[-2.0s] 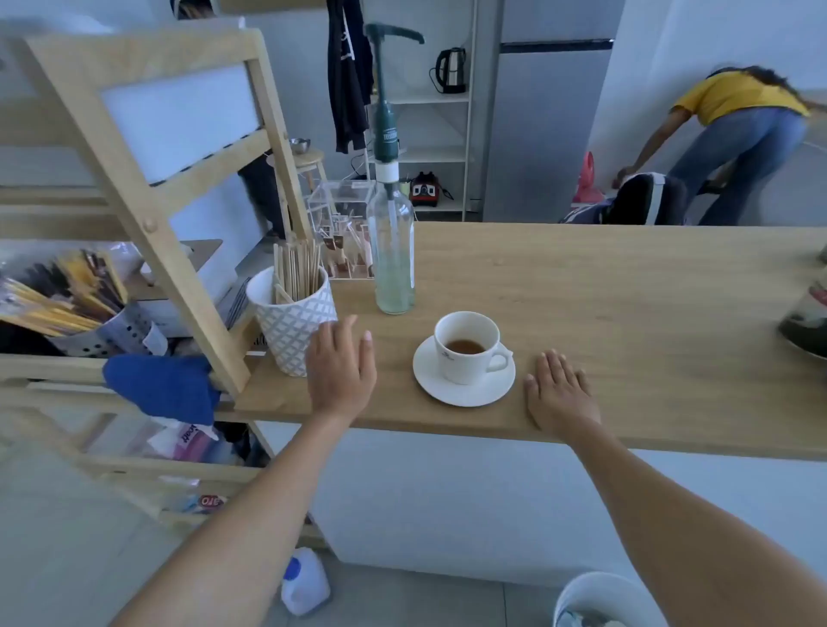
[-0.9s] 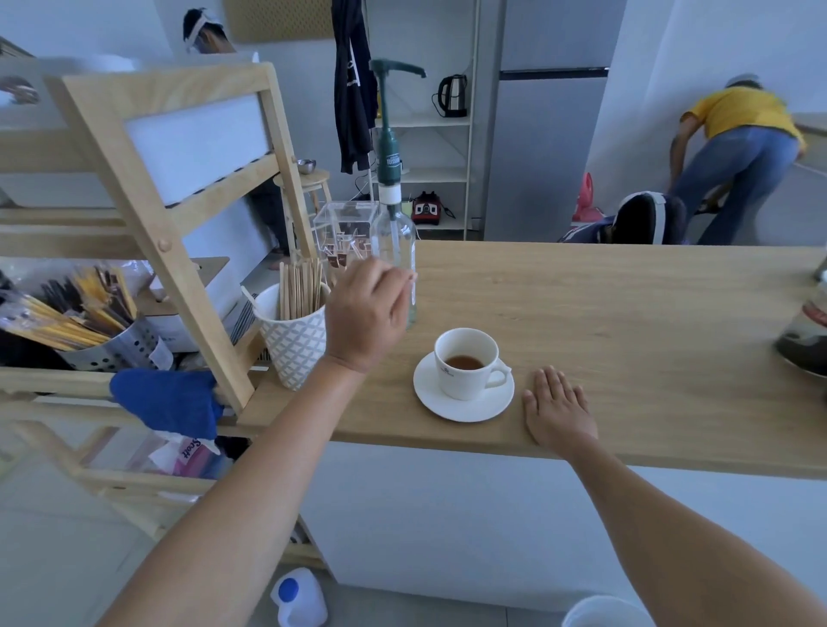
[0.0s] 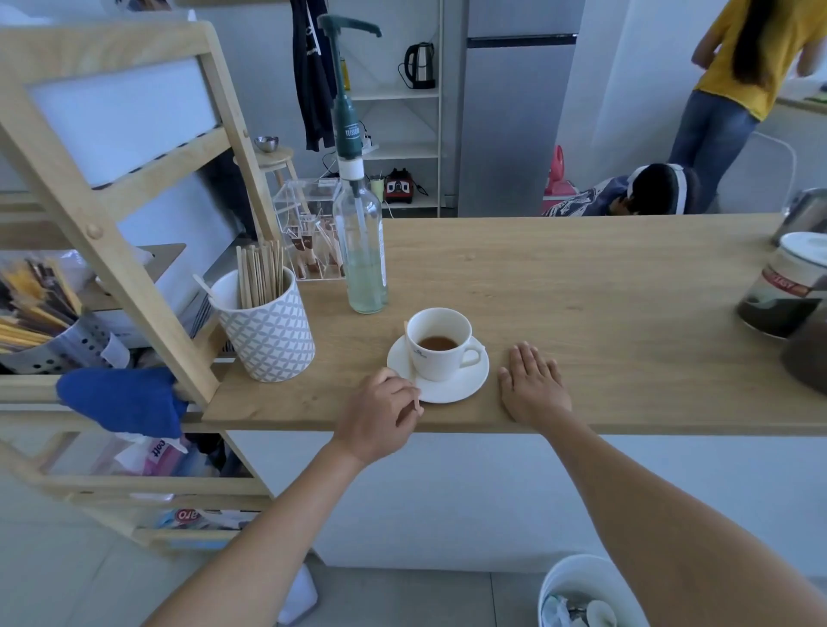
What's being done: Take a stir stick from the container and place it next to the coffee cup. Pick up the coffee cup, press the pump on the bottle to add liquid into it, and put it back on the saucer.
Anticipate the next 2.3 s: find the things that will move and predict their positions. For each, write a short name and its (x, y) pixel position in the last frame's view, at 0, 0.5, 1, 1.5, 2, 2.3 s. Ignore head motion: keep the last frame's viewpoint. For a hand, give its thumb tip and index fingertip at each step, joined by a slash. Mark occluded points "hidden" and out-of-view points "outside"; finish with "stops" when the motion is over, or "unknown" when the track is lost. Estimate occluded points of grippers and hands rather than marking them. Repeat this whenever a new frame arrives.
wooden stir stick: (412, 368) (416, 320) stops
white coffee cup: (438, 344) (438, 344) (437, 337) (438, 293) stops
white saucer: (438, 370) (438, 370) (436, 362) (437, 316) stops
left hand: (415, 407)/(416, 400) (390, 304)/(387, 332) (416, 319)/(399, 338) (419, 276)/(408, 303) (415, 274)/(405, 296) (384, 256)/(403, 274)
right hand: (506, 368)/(517, 346) (481, 334)/(491, 361) (470, 336)/(477, 358) (467, 293)/(472, 311) (461, 292)/(470, 311) (460, 280)/(466, 299)

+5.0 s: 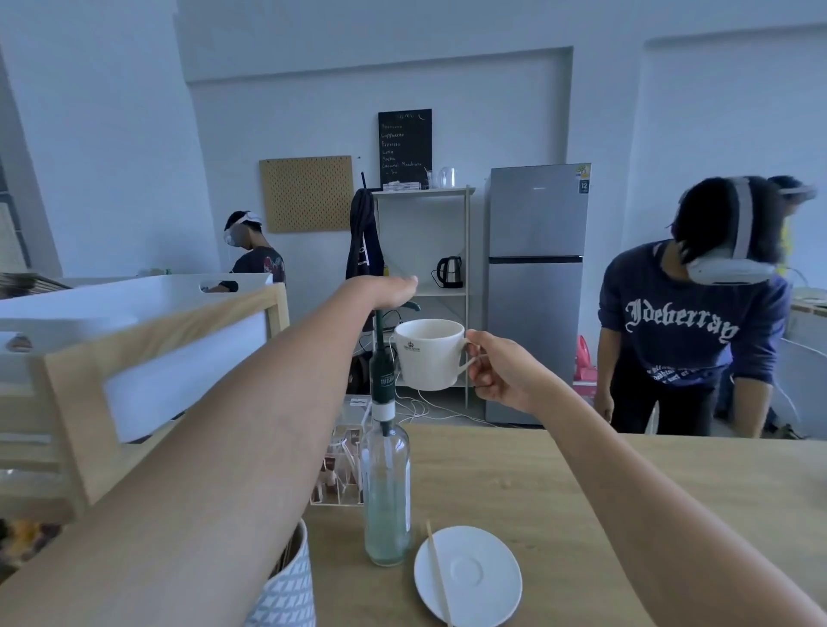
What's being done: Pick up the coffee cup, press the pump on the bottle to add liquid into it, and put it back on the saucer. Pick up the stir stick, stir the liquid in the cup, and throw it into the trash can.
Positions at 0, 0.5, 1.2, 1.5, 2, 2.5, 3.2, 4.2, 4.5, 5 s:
white coffee cup: (430, 354) (426, 355) (427, 372) (431, 367) (433, 378) (440, 407) (470, 531) (471, 558) stops
left hand: (417, 280)/(389, 286) (414, 301)/(410, 313) (418, 284)/(399, 305) (412, 249)/(418, 294) (364, 311)/(361, 338) (395, 347)/(408, 393) (414, 470)/(447, 522) (407, 548)/(405, 589) (399, 590)/(380, 565) (403, 599)/(383, 569)
right hand: (468, 337)/(474, 356) (464, 341)/(472, 356) (465, 357)/(474, 373) (470, 355)/(478, 371) (474, 369)/(486, 385) (483, 396)/(497, 416) (509, 530)/(519, 550) (499, 604)/(505, 594) outside/(446, 602) (448, 594)/(443, 593)

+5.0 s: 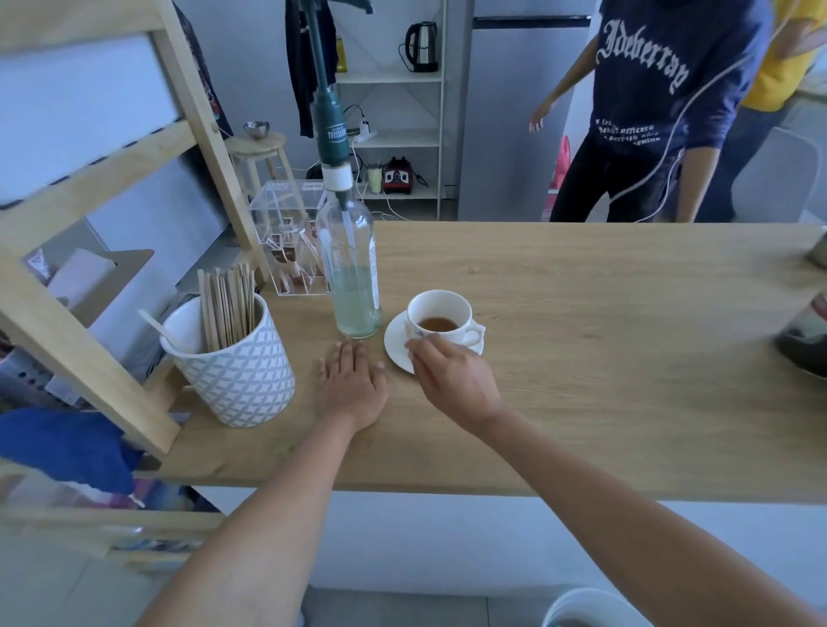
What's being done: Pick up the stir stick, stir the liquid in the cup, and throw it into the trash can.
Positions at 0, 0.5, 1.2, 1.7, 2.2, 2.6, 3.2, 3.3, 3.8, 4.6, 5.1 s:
wooden stir stick: (413, 331) (464, 299) (441, 300) (457, 300) (438, 289) (433, 294) (483, 296) (481, 298) (513, 309) outside outside
left hand: (377, 361)/(358, 341) (374, 361)/(358, 342) (375, 361)/(359, 341) (375, 361)/(359, 341) (375, 361)/(358, 341) (374, 360)/(358, 341) (374, 361)/(357, 341) (374, 361)/(357, 341) (374, 373)/(359, 349) (587, 500)/(575, 445) (599, 517)/(581, 458)
right hand: (417, 350)/(414, 350) (495, 241)/(494, 250) (460, 244)/(456, 256) (463, 237)/(462, 248) (460, 237)/(452, 248) (452, 242)/(447, 253) (538, 267)/(524, 274) (539, 274)/(526, 280) (565, 316)/(551, 318) outside outside

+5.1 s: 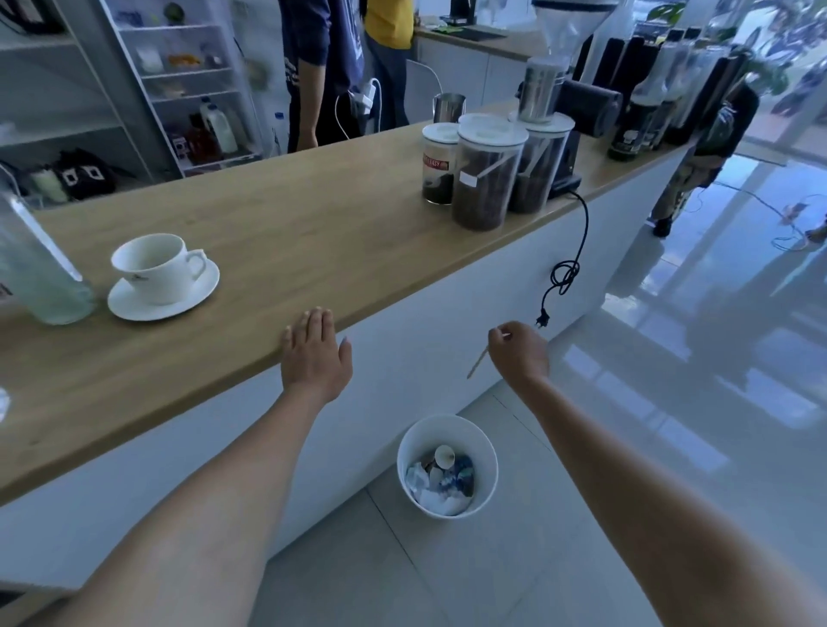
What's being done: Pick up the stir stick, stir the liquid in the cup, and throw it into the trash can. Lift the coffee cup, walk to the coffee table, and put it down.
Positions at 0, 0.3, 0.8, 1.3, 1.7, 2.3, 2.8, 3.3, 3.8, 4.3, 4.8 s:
wooden stir stick: (481, 358) (460, 400) (427, 467) (427, 467) hidden hidden hidden hidden hidden hidden hidden
white coffee cup: (155, 269) (155, 269) (155, 269) (155, 269) (155, 269) (161, 267) (161, 266) (194, 259) (344, 278) (656, 357) outside
white saucer: (164, 291) (164, 291) (164, 291) (164, 291) (164, 291) (171, 291) (174, 292) (205, 286) (346, 304) (634, 379) outside
left hand: (343, 337)/(322, 311) (340, 337)/(320, 308) (317, 321)/(297, 288) (153, 316)/(116, 293) (83, 259)/(97, 305) (126, 254)/(117, 285) (132, 258)/(130, 288) (169, 253)/(163, 279) (326, 264)/(316, 292) (645, 338)/(612, 352) outside
right hand: (497, 333)/(492, 343) (490, 360)/(499, 356) (406, 316)/(424, 285) (259, 276)/(280, 253) (198, 244)/(212, 256) (191, 260)/(204, 269) (190, 257)/(205, 272) (228, 254)/(236, 268) (376, 280)/(383, 296) (697, 379)/(677, 388) outside

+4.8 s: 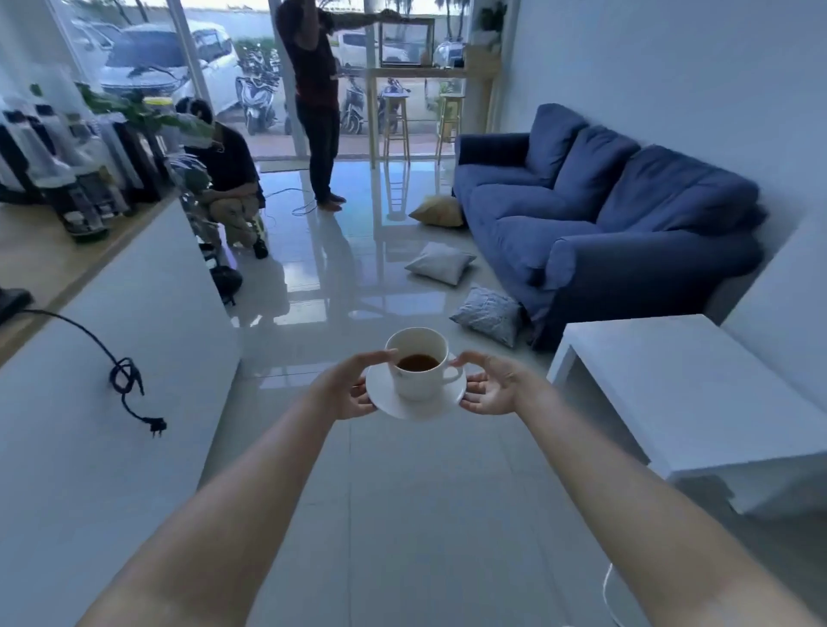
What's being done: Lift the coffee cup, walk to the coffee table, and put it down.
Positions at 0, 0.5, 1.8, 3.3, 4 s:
white coffee cup: (417, 363) (505, 299) (686, 272) (738, 361) (732, 362)
white saucer: (416, 387) (498, 320) (673, 287) (731, 368) (725, 369)
left hand: (401, 358)/(385, 375) (494, 286)/(480, 300) (681, 257)/(662, 266) (731, 348)/(723, 356) (731, 346)/(714, 360)
right hand: (447, 370)/(448, 378) (530, 306)/(527, 317) (702, 277)/(697, 292) (744, 376)/(752, 376) (737, 378)/(747, 377)

